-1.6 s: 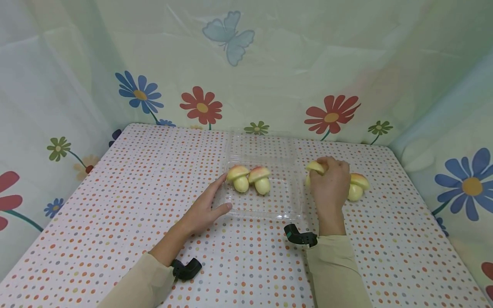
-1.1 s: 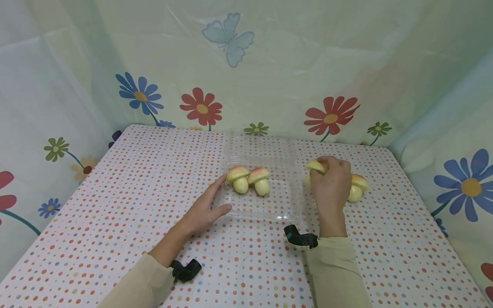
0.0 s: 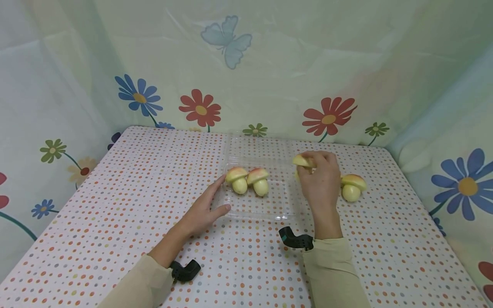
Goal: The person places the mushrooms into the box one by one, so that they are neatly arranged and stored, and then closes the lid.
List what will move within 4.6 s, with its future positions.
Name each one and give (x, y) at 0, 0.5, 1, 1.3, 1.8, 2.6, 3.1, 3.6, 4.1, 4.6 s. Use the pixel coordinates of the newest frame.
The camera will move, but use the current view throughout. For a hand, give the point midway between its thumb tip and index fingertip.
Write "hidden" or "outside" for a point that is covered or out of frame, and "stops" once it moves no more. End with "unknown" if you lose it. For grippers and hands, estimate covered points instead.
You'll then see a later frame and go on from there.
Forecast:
yellow toy mushroom with reddish cap: (301, 165) (294, 166) (288, 168) (285, 171) (282, 174) (278, 177) (277, 179) stops
right hand: (313, 161) (305, 162) (299, 165) (296, 168) (291, 172) (287, 175) stops

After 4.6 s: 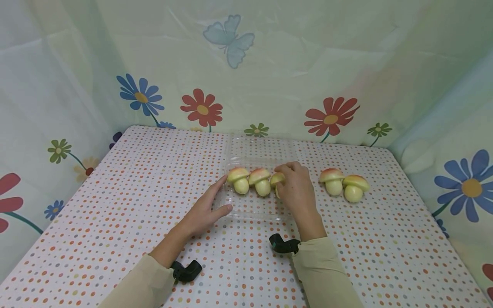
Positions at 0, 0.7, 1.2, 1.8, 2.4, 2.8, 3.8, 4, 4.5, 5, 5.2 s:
yellow toy mushroom with reddish cap: (332, 182) (332, 182) (332, 182) (332, 182) (332, 182) (332, 182) (332, 182) (329, 177) (325, 179) (317, 180) (317, 180)
right hand: (288, 177) (287, 179) (287, 180) (299, 170) (313, 164) (324, 162) (343, 172) (342, 173) (337, 176) (330, 176) (329, 176)

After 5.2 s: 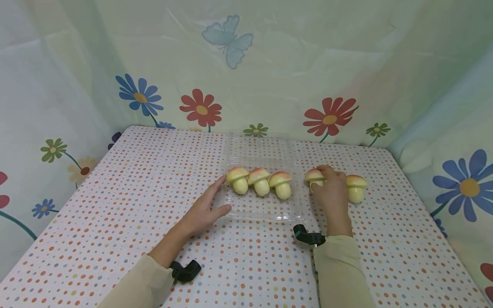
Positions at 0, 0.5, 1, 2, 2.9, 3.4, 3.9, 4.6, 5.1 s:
yellow toy mushroom with reddish cap: (315, 180) (316, 175) (315, 169) (301, 165) (280, 167) (271, 172) (261, 182) (254, 195) (254, 199)
right hand: (328, 176) (329, 170) (329, 165) (314, 161) (294, 164) (283, 170) (271, 178) (263, 193) (261, 198)

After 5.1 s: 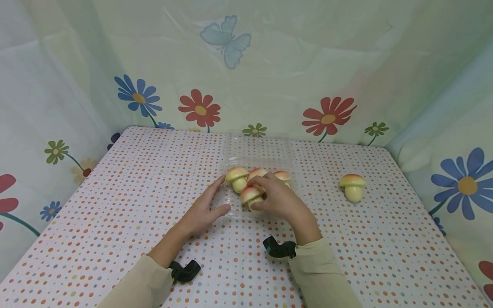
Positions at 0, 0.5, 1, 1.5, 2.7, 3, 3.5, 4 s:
right hand: (261, 197) (260, 201) (261, 197) (264, 190) (293, 162) (303, 159) (318, 158) (336, 158)

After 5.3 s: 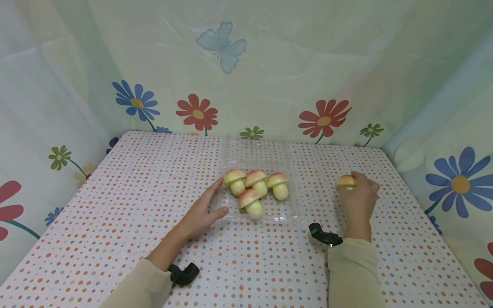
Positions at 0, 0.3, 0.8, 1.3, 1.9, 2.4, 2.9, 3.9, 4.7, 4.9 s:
yellow toy mushroom with reddish cap: (347, 184) (347, 185) (348, 184) (347, 179) (351, 174) (348, 170) (339, 167) (322, 164) (309, 165) (305, 167)
right hand: (361, 180) (363, 183) (364, 183) (361, 177) (365, 170) (363, 166) (354, 162) (336, 160) (322, 162) (318, 164)

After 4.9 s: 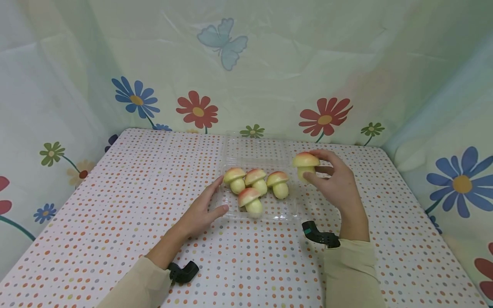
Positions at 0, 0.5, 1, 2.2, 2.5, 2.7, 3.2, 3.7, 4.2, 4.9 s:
yellow toy mushroom with reddish cap: (306, 166) (294, 171) (282, 183) (271, 200) (270, 200) (268, 201) (270, 201) stops
right hand: (318, 163) (306, 168) (293, 180) (283, 200) (284, 201) (282, 201) (283, 200) (287, 183) (299, 166) (307, 168)

